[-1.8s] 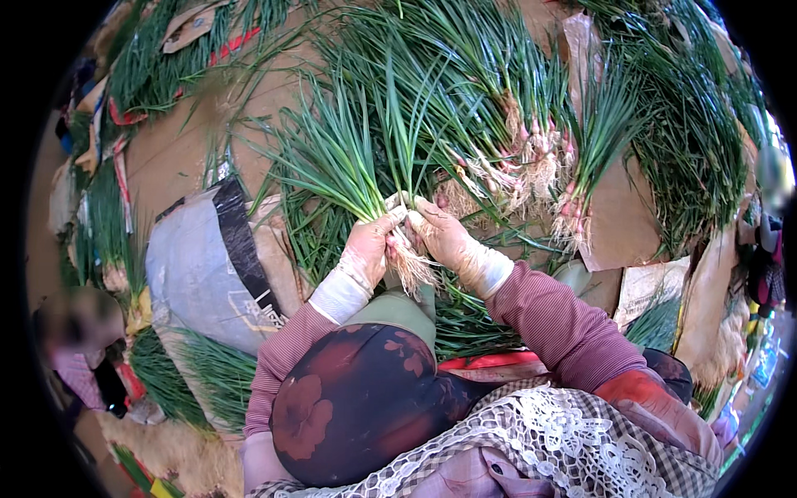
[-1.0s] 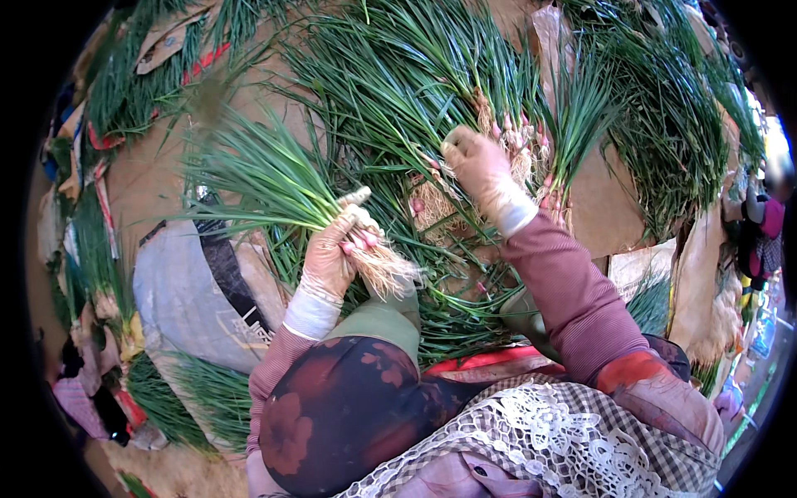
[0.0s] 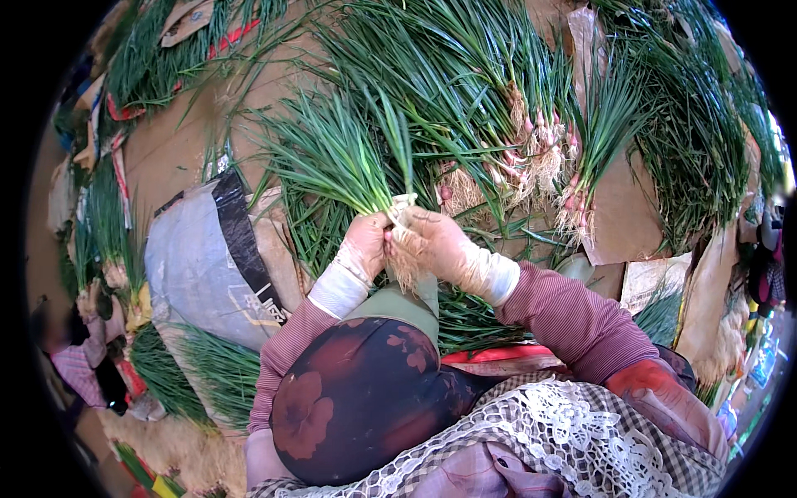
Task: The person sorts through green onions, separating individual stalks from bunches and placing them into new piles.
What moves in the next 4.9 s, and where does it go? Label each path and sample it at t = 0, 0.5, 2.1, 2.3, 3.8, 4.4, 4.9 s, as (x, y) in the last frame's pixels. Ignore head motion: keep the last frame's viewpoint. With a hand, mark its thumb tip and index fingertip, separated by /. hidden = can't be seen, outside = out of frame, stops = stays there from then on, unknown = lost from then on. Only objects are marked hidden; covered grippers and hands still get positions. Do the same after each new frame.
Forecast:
large bunch of green onions: (359, 184) (369, 177) (336, 170) (353, 173) (365, 173) (352, 154) (344, 153)
thin green onion: hidden hidden (511, 76) (486, 127) (439, 151) (591, 146) hidden
left hand: (398, 202)/(409, 202) (412, 216)/(414, 222) (369, 184)/(383, 169) (393, 188)/(405, 179) (412, 198)/(428, 190) (396, 184)/(408, 177) (395, 188)/(401, 180)
right hand: (405, 230)/(396, 214) (403, 180)/(400, 188) (517, 128)/(515, 129) (463, 175)/(464, 172) (442, 214)/(445, 212) (568, 176)/(566, 174) (527, 131)/(546, 125)

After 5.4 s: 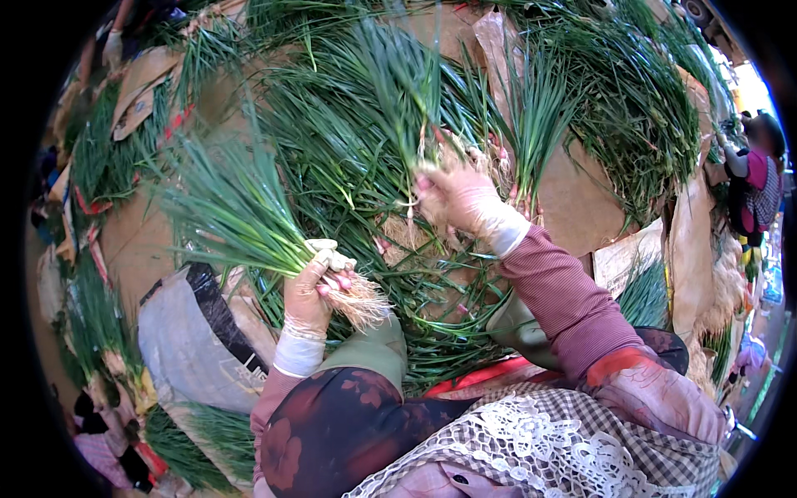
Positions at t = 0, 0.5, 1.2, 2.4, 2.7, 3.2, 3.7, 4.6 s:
large bunch of green onions: (268, 237) (297, 238) (315, 244) (313, 239) (316, 245) (271, 245) (317, 245) (287, 246)
single green onion: hidden (411, 155) (352, 198) hidden hidden hidden hidden hidden
left hand: (323, 255)/(330, 245) (335, 256)/(346, 242) (351, 265)/(361, 267) (349, 258)/(362, 251) (360, 263)/(368, 263) (316, 257)/(328, 260) (339, 265)/(358, 246) (325, 252)/(335, 238)
right hand: (435, 187)/(432, 162) (425, 179)/(437, 173) (350, 226)/(354, 238) (377, 288)/(384, 276) (366, 239)/(367, 231) (378, 223)/(384, 218) (403, 194)/(412, 188) (395, 231)/(392, 218)

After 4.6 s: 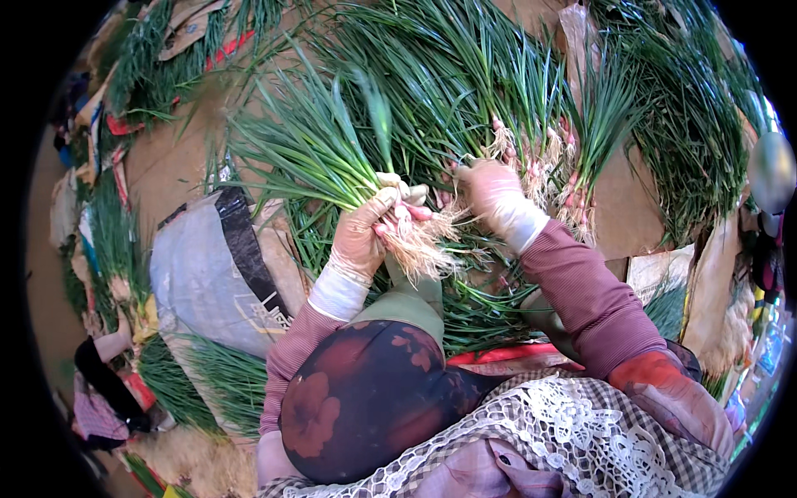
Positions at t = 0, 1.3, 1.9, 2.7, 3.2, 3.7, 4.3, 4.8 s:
large bunch of green onions: (346, 179) (386, 193) (384, 170) (405, 85) (325, 46) (576, 101) (745, 359) (619, 368)
few green onion stalks: (455, 139) (452, 160) (602, 144) hidden hidden hidden hidden hidden
left hand: (388, 192)/(399, 180) (415, 222)/(432, 212) (427, 227)/(438, 195) (435, 175)/(442, 190) (428, 121)/(457, 79) (588, 237)/(566, 204) (694, 376)/(708, 346) (726, 252)/(704, 165)
right hand: (455, 188)/(453, 175) (447, 176)/(445, 185) (574, 162)/(565, 157) (475, 107)/(493, 91) (527, 169)/(526, 156) (579, 189)/(554, 164) (744, 365)/(753, 349) (596, 372)/(602, 376)

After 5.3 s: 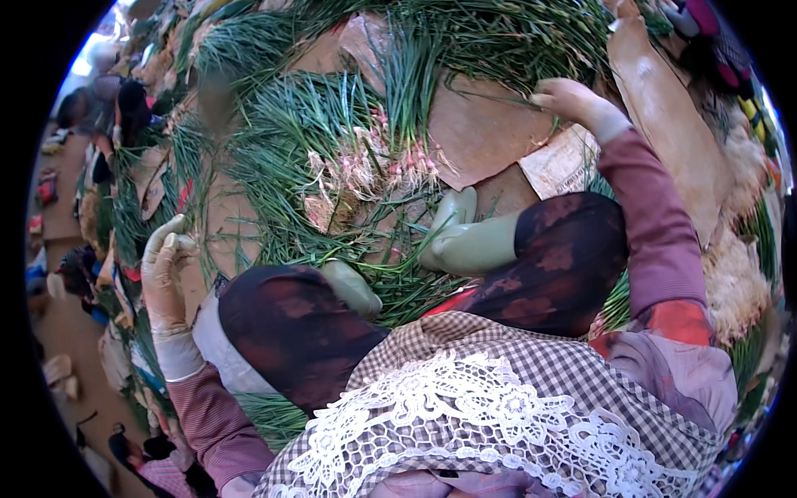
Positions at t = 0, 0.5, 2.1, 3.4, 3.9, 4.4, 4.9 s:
fanned bunch of green onions: hidden hidden (277, 212) (272, 207) (253, 220) (284, 216) (249, 219)
single green onion: hidden hidden hidden hidden (334, 142) (301, 182) hidden
left hand: (166, 241)/(174, 222) (250, 227)/(258, 220) (303, 212)/(313, 211) (275, 220)/(296, 219) (272, 214)/(285, 211) (310, 219)/(318, 221) (278, 231)/(283, 224)
right hand: (533, 103)/(541, 100) (402, 145)/(421, 145) (303, 203)/(312, 205) (290, 205)/(298, 203) (351, 167)/(355, 163) (316, 208)/(329, 209) (352, 251)/(361, 245)

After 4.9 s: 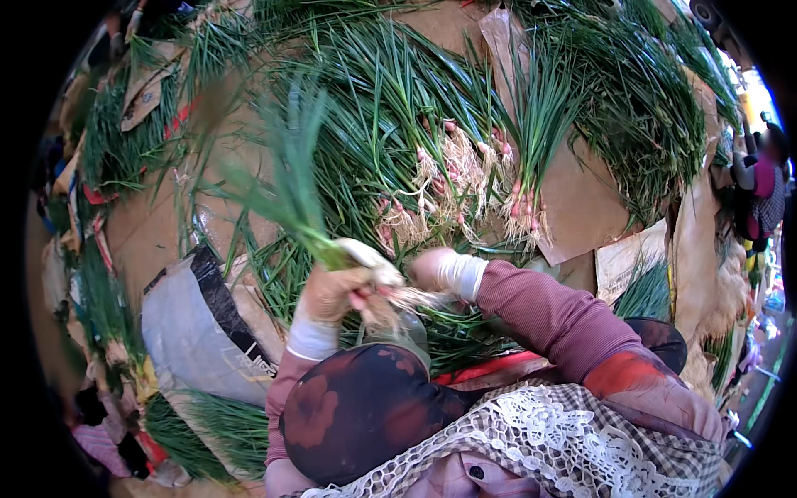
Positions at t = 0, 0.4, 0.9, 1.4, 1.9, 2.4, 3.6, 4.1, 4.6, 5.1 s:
fanned bunch of green onions: (314, 234) (313, 236) (333, 230) (336, 234) (331, 221) (258, 231) (336, 240) (346, 240) (340, 250) (331, 247)
single green onion: hidden (410, 116) (368, 198) hidden hidden hidden hidden hidden hidden hidden
left hand: (368, 274)/(373, 262) (345, 240)/(366, 237) (369, 243)/(386, 240) (369, 247)/(387, 250) (381, 244)/(379, 250) (293, 240)/(297, 221) (369, 254)/(384, 252) (372, 267)/(392, 263) (368, 275)/(383, 275) (349, 267)/(369, 265)
right hand: (411, 289)/(418, 280) (415, 152)/(419, 148) (388, 280)/(391, 267) (389, 217)/(395, 215) (358, 220)/(374, 212) (417, 306)/(427, 297) (396, 271)/(405, 262) (382, 247)/(383, 248) (386, 247)/(393, 246) (372, 202)/(375, 182)

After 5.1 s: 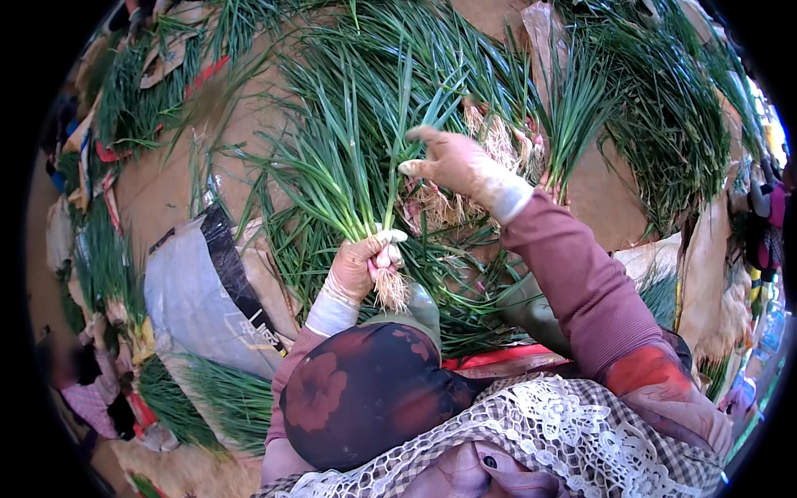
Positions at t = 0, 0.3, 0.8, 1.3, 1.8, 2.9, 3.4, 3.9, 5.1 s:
fanned bunch of green onions: (361, 212) (353, 209) (344, 206) (399, 216) (287, 186) (333, 221) (367, 207) (377, 203) (372, 200)
small bunch of pink-bulbed green onions: (564, 143) (564, 143) (564, 143) (564, 143) (564, 144) (452, 126) stops
left hand: (377, 235)/(397, 235) (376, 230)/(395, 231) (360, 225)/(388, 210) (422, 255)/(428, 246) (324, 202)/(342, 190) (364, 231)/(380, 213) (405, 230)/(413, 231) (410, 237)/(423, 228) (405, 229)/(414, 220)
right hand: (408, 172)/(412, 153) (422, 149)/(429, 145) (425, 242)/(431, 224) (415, 224)/(415, 224) (536, 177)/(542, 175) (496, 128)/(497, 122) (432, 245)/(442, 234) (425, 261)/(435, 253) (427, 239)/(431, 225)

